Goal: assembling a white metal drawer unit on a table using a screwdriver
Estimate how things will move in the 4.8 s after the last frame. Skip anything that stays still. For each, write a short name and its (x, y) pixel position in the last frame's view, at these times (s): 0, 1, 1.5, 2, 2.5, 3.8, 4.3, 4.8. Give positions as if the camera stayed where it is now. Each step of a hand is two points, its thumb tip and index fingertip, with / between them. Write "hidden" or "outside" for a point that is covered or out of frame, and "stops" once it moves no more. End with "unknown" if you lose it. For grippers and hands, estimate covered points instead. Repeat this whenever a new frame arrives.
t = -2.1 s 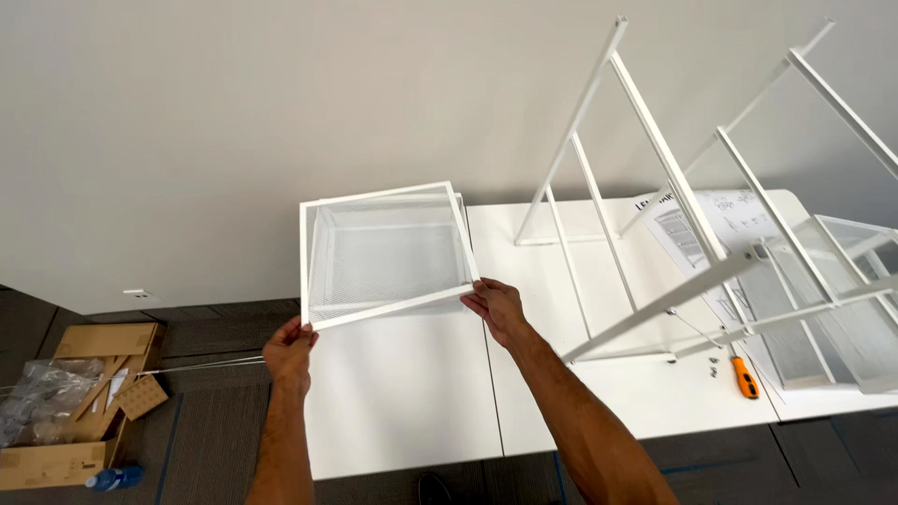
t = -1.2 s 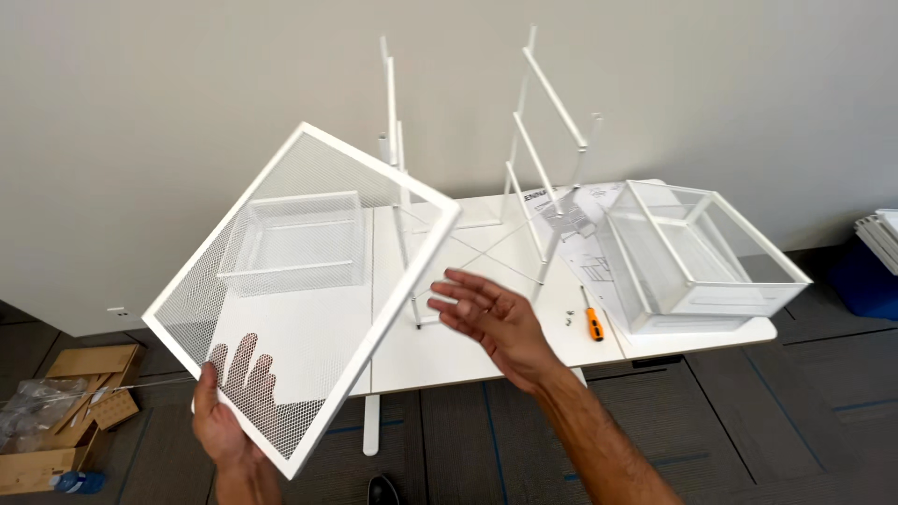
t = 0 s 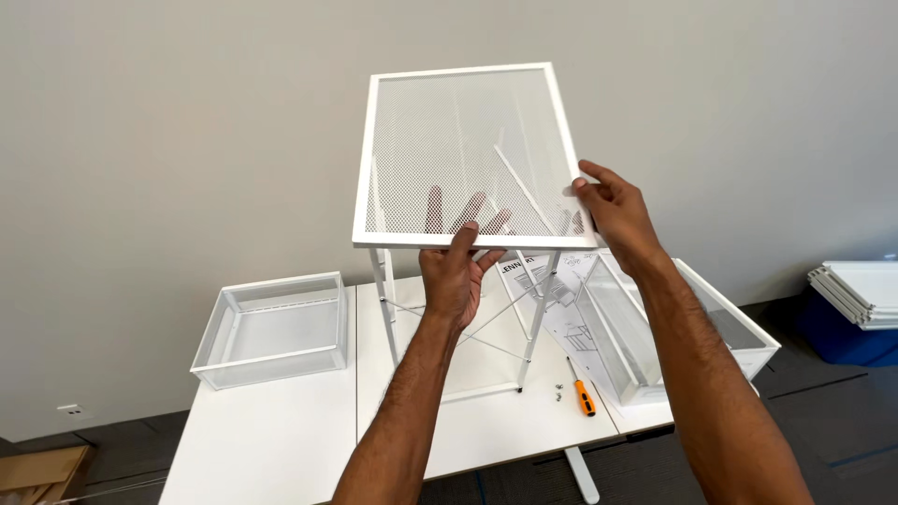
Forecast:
white mesh top panel: (467, 154) (456, 167) (451, 172) (447, 161) (450, 174) (457, 166) (455, 170) (465, 176)
left hand: (477, 226)/(469, 224) (451, 222)/(446, 215) (450, 215)/(445, 210) (370, 257)/(346, 243) (375, 264)/(355, 244) (397, 229)/(384, 232) (395, 238)/(353, 233) (413, 254)/(363, 238)
right hand: (578, 178)/(580, 165) (548, 242)/(556, 215) (504, 218)/(484, 193) (515, 202)/(497, 190) (516, 206)/(498, 200) (511, 205)/(497, 197) (511, 206)/(496, 200) (554, 254)/(588, 228)

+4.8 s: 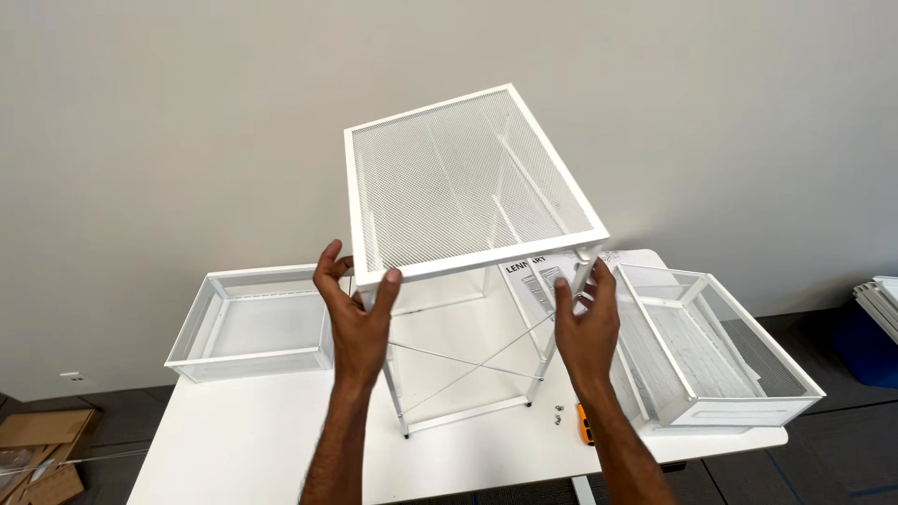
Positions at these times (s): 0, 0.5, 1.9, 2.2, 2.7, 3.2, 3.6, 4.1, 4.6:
white mesh top panel: (457, 180) (463, 197) (474, 177) (471, 185) (472, 182) (468, 184) stops
left hand: (387, 273)/(332, 248) (399, 337)/(368, 298) (367, 312)/(355, 294) (394, 343)/(379, 325) (393, 341)/(383, 321) (357, 280)/(350, 268) (351, 275)/(345, 270) (459, 402)/(458, 397) (556, 440)/(543, 434)
right hand: (560, 279)/(606, 251) (600, 256)/(613, 238) (569, 345)/(576, 312) (595, 323)/(607, 284) (548, 289)/(566, 264) (635, 258)/(625, 249) (629, 257)/(616, 254) (613, 414)/(612, 406) (584, 447)/(598, 437)

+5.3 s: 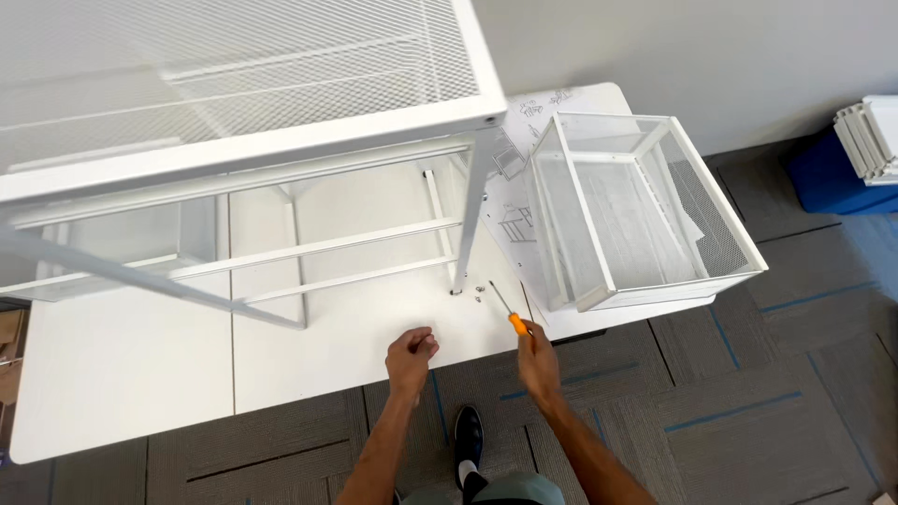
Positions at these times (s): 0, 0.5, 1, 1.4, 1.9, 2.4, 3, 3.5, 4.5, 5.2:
white mesh top panel: (232, 70) (232, 70) (232, 70) (232, 70) (232, 70) outside outside outside (211, 4) (212, 6)
orange-handled screwdriver: (514, 318) (421, 456) (355, 502) (396, 423) (499, 309) (565, 267) (557, 218) (561, 240) (565, 229) (571, 201)
small silver screw: (429, 338) (365, 376) (281, 414) (306, 377) (431, 254) (491, 151) (498, 105) (496, 114) (494, 119) (503, 102)
left hand: (430, 338)/(430, 330) (349, 379)/(348, 364) (263, 417)/(270, 396) (290, 374)/(300, 350) (426, 275)/(437, 234) (421, 130)/(425, 124) (428, 109)/(419, 159) (429, 111)/(420, 160) (431, 112)/(425, 166) (436, 108)/(425, 166)
right hand: (520, 333)/(519, 324) (427, 465)/(430, 431) outside/(373, 470) (407, 427)/(401, 403) (497, 322)/(508, 308) (561, 288)/(583, 255) (547, 247)/(573, 203) (568, 251)/(581, 233) (555, 252)/(575, 228) (570, 247)/(602, 227)

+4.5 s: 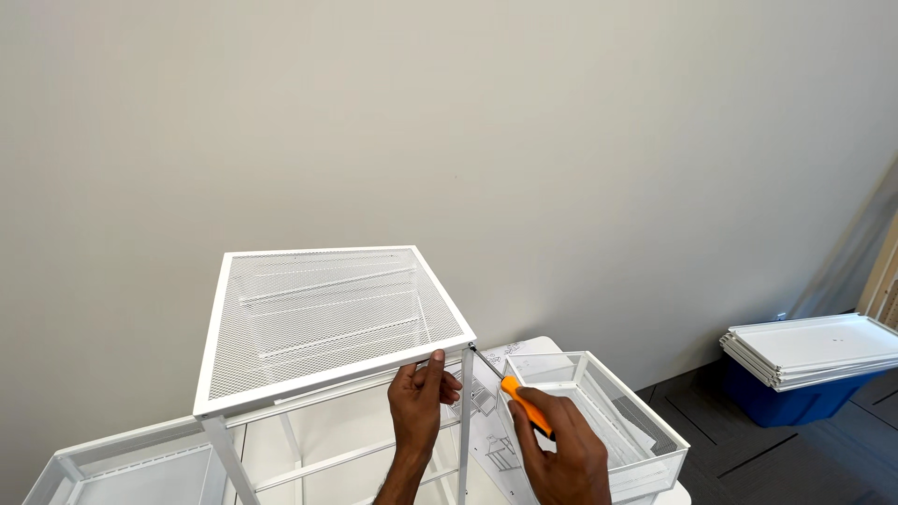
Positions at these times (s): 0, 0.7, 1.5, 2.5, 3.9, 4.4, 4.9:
right hand: (515, 407)/(520, 391) (529, 421)/(545, 408) (529, 414)/(536, 409) (534, 415)/(525, 406) (539, 415)/(541, 394) (536, 415)/(537, 413) (528, 436)/(532, 406)

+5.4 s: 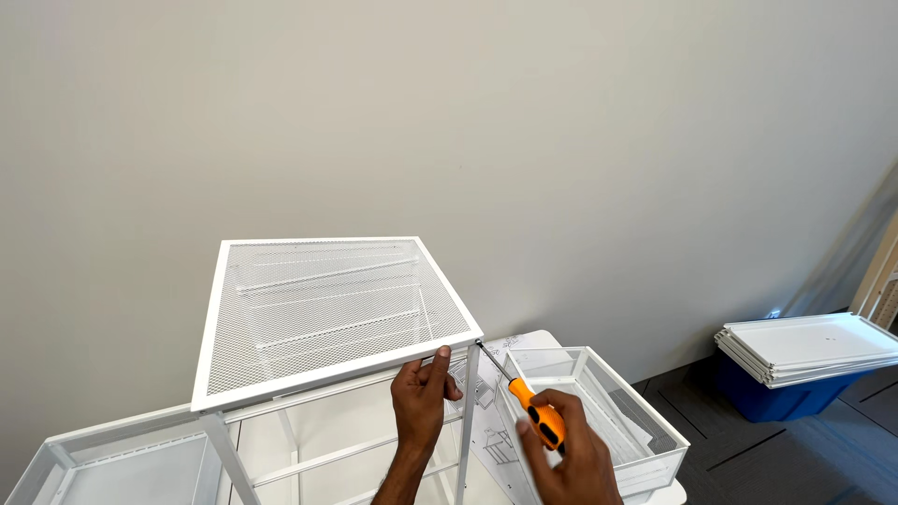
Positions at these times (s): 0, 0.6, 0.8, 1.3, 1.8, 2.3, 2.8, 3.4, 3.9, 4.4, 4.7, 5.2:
left hand: (446, 350)/(433, 387) (446, 350)/(439, 384) (447, 350)/(437, 385) (446, 350)/(443, 383) (447, 350)/(439, 383) (446, 351)/(454, 361) (446, 349)/(445, 380) (443, 352)/(441, 383) (443, 352)/(444, 382) (443, 353)/(438, 385) (444, 353)/(439, 386) (445, 355)/(445, 382)
right hand: (532, 424)/(534, 409) (542, 410)/(537, 395) (534, 433)/(541, 403) (539, 411)/(538, 399) (540, 404)/(542, 388) (529, 410)/(541, 401) (524, 429)/(533, 400) (507, 425)/(524, 405) (533, 404)/(546, 397) (523, 414)/(535, 405) (514, 426)/(536, 401) (521, 409)/(540, 399)

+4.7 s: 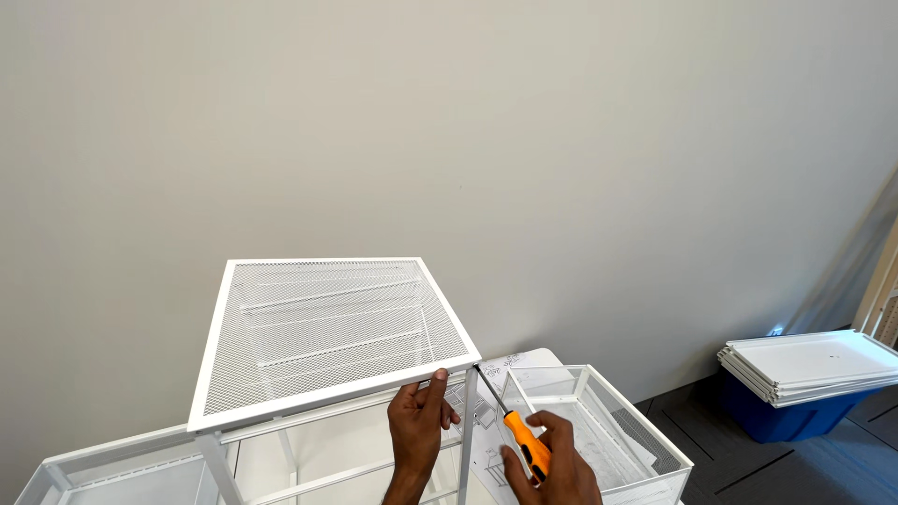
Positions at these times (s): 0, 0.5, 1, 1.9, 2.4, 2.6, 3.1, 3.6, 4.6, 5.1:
white mesh top panel: (330, 330) (328, 331) (328, 332) (346, 336) (346, 336) (346, 336) (346, 336) (346, 336) (344, 320) (350, 320)
orange-handled screwdriver: (518, 428) (521, 414) (516, 425) outside outside outside outside outside outside outside
left hand: (443, 371)/(438, 404) (443, 373)/(444, 400) (443, 373)/(442, 405) outside outside outside outside outside (181, 468)/(195, 437) (208, 439)/(226, 425)
right hand: (513, 445)/(535, 420) (519, 428)/(539, 417) (507, 434)/(520, 420) outside outside outside outside outside outside outside

